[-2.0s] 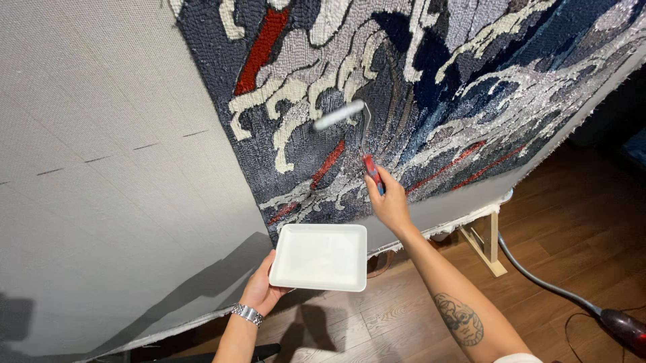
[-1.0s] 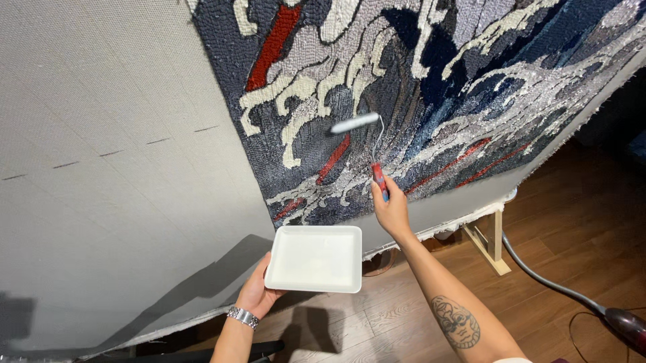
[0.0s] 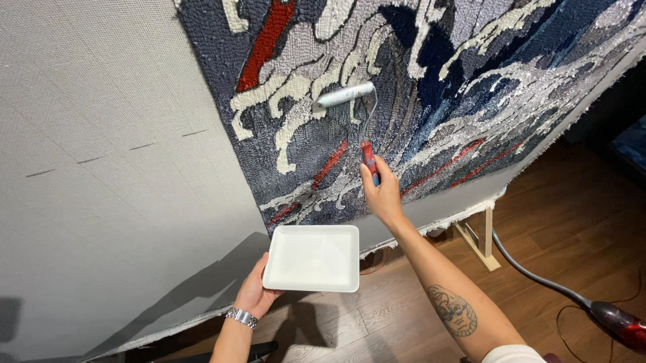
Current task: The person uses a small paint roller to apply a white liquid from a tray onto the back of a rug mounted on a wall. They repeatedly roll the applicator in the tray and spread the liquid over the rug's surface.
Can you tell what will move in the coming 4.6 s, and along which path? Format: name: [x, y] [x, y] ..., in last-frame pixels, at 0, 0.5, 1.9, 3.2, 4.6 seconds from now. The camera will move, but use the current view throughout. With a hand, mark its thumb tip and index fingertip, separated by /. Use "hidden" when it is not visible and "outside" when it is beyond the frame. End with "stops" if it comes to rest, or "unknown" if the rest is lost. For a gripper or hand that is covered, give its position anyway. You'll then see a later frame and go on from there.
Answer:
small paint roller with red handle: [365, 142] [362, 159] [344, 155] [345, 163] [346, 168]
right hand: [362, 167]/[362, 175] [362, 183]/[358, 179] [351, 177]/[353, 178] [358, 180]/[359, 166] [364, 182]/[364, 167]

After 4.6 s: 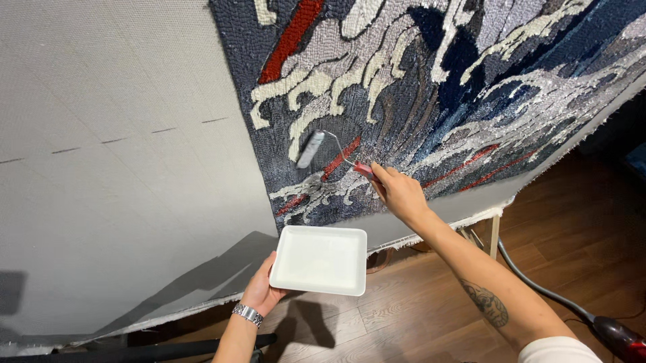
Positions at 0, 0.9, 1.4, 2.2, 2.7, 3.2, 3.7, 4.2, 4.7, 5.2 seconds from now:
small paint roller with red handle: [355, 165] [330, 173] [335, 179] [337, 198] [337, 206] [323, 203] [318, 204] [323, 221] [322, 205] [320, 195]
white rectangular tray: [319, 260] [314, 264] [317, 265] [298, 270] [287, 277] [279, 279] [271, 285] [267, 285] [259, 287] [263, 291]
left hand: [275, 253]/[290, 257] [269, 259]/[286, 261] [274, 258]/[290, 262] [251, 266]/[268, 270] [241, 273]/[257, 276] [232, 276]/[248, 277] [223, 283]/[241, 285] [220, 283]/[236, 283] [210, 292]/[227, 291] [213, 294]/[231, 293]
right hand: [372, 181]/[373, 166] [349, 184]/[349, 171] [353, 192]/[355, 180] [342, 216]/[353, 221] [339, 225]/[348, 228] [323, 224]/[331, 230] [316, 224]/[324, 232] [322, 239]/[329, 246] [320, 223]/[324, 231] [316, 214]/[321, 224]

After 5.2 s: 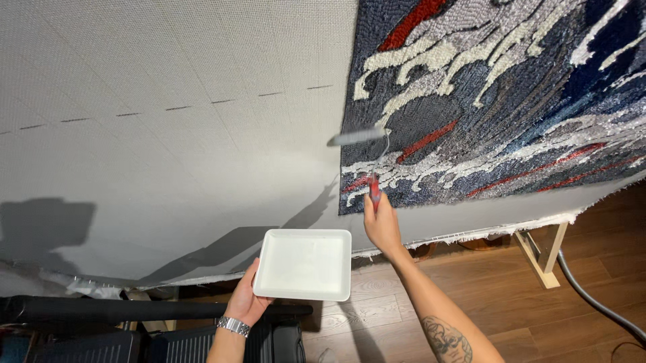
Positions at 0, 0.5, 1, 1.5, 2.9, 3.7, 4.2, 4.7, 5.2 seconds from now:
small paint roller with red handle: [373, 178] [374, 167] [376, 137] [382, 157] [415, 105] [404, 112] [449, 133] [428, 201] [444, 218]
white rectangular tray: [304, 264] [305, 263] [310, 265] [311, 264] [323, 257] [338, 250] [352, 233] [377, 214] [381, 203]
left hand: [257, 260]/[273, 261] [259, 257]/[276, 259] [265, 259]/[282, 259] [266, 258]/[285, 259] [279, 250]/[295, 251] [294, 237]/[311, 241] [307, 222]/[322, 230] [327, 212]/[340, 211] [338, 218]/[349, 206]
right hand: [367, 198]/[370, 209] [368, 186]/[369, 196] [368, 156]/[369, 170] [377, 178]/[381, 188] [425, 114]/[428, 124] [415, 122]/[426, 136] [461, 149]/[468, 154] [457, 212]/[450, 211] [472, 231]/[465, 231]

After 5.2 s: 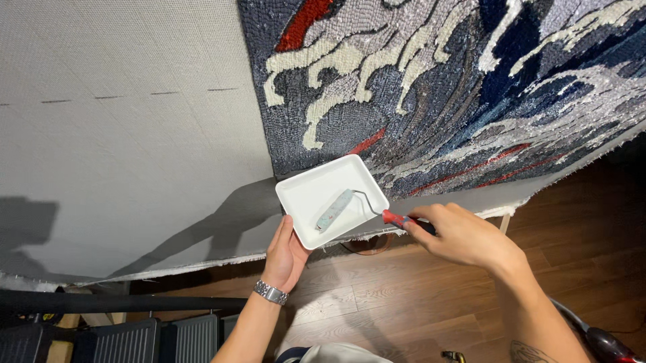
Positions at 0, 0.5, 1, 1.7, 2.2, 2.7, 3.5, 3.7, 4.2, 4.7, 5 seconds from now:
small paint roller with red handle: [385, 216] [388, 229] [381, 235] [370, 213] [365, 227] [365, 229] [380, 163] [392, 108] [384, 112] [346, 99] [367, 101]
white rectangular tray: [332, 201] [331, 211] [324, 211] [339, 208] [337, 206] [331, 206] [331, 212] [332, 216] [329, 220] [332, 223] [329, 227]
left hand: [289, 217]/[301, 204] [288, 232]/[298, 216] [284, 237]/[293, 219] [300, 239]/[302, 216] [300, 235]/[299, 215] [294, 231]/[294, 212] [284, 233]/[293, 218] [283, 236]/[292, 220] [279, 238]/[287, 223] [281, 241]/[291, 225] [278, 244]/[288, 227]
right hand: [409, 228]/[405, 228] [414, 241]/[420, 252] [405, 246]/[420, 261] [381, 231]/[399, 243] [383, 248]/[395, 260] [387, 248]/[399, 259] [404, 187]/[402, 166] [413, 138]/[416, 115] [400, 139]/[400, 112] [368, 123]/[364, 97] [387, 124]/[385, 101]

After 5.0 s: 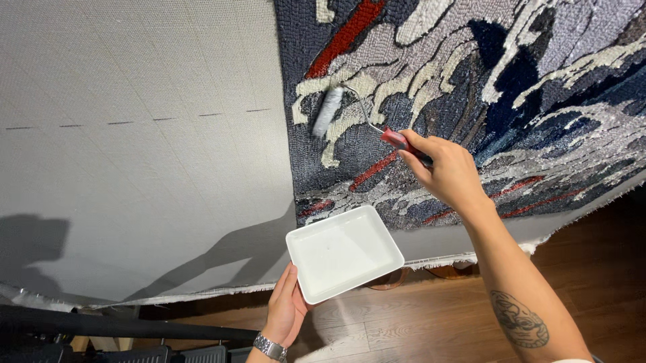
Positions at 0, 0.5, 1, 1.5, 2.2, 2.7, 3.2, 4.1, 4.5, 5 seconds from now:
small paint roller with red handle: [385, 133] [402, 148] [381, 143] [372, 137] [385, 156] [377, 135] [390, 161] [366, 146] [362, 151] [361, 160]
white rectangular tray: [344, 253] [345, 256] [347, 257] [346, 261] [339, 266] [331, 266] [329, 266] [323, 264] [314, 268] [317, 268]
left hand: [293, 267]/[303, 251] [293, 267]/[305, 255] [292, 266]/[307, 258] [292, 268]/[308, 259] [285, 272]/[301, 265] [275, 277]/[291, 269] [274, 277]/[290, 267] [268, 277]/[283, 267] [261, 282]/[276, 272] [263, 280]/[280, 272]
right hand: [403, 154]/[401, 133] [420, 168]/[417, 149] [397, 163]/[399, 144] [387, 159]/[385, 143] [392, 178]/[390, 178] [381, 160]/[380, 170] [389, 183]/[394, 199] [364, 172]/[370, 186] [362, 177]/[368, 188] [360, 187]/[366, 197]

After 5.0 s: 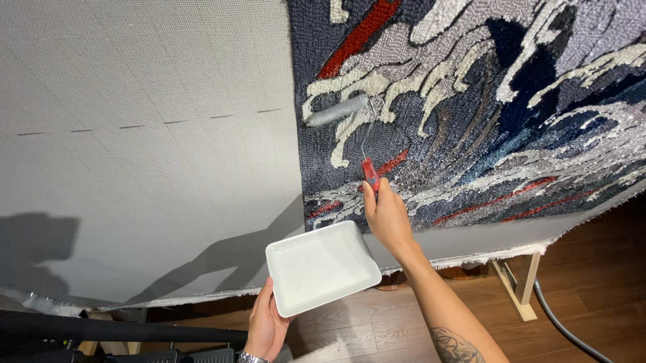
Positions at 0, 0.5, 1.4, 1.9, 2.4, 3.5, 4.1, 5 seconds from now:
small paint roller with red handle: [366, 160] [366, 169] [379, 177] [367, 160] [407, 198] [426, 232] [388, 239] [397, 239]
white rectangular tray: [323, 268] [325, 268] [328, 270] [323, 266] [339, 256] [342, 256] [367, 260] [365, 253]
left hand: [269, 280]/[286, 273] [271, 279]/[287, 270] [274, 277]/[290, 271] [269, 276]/[287, 269] [287, 264]/[302, 258] [285, 252]/[302, 249] [307, 254]/[322, 257] [304, 246]/[317, 258]
right hand: [366, 187]/[372, 198] [365, 195]/[373, 206] [382, 200]/[392, 212] [370, 184]/[381, 195] [421, 222]/[445, 231] [457, 241]/[451, 225] [418, 249]/[411, 238] [423, 253]/[420, 237]

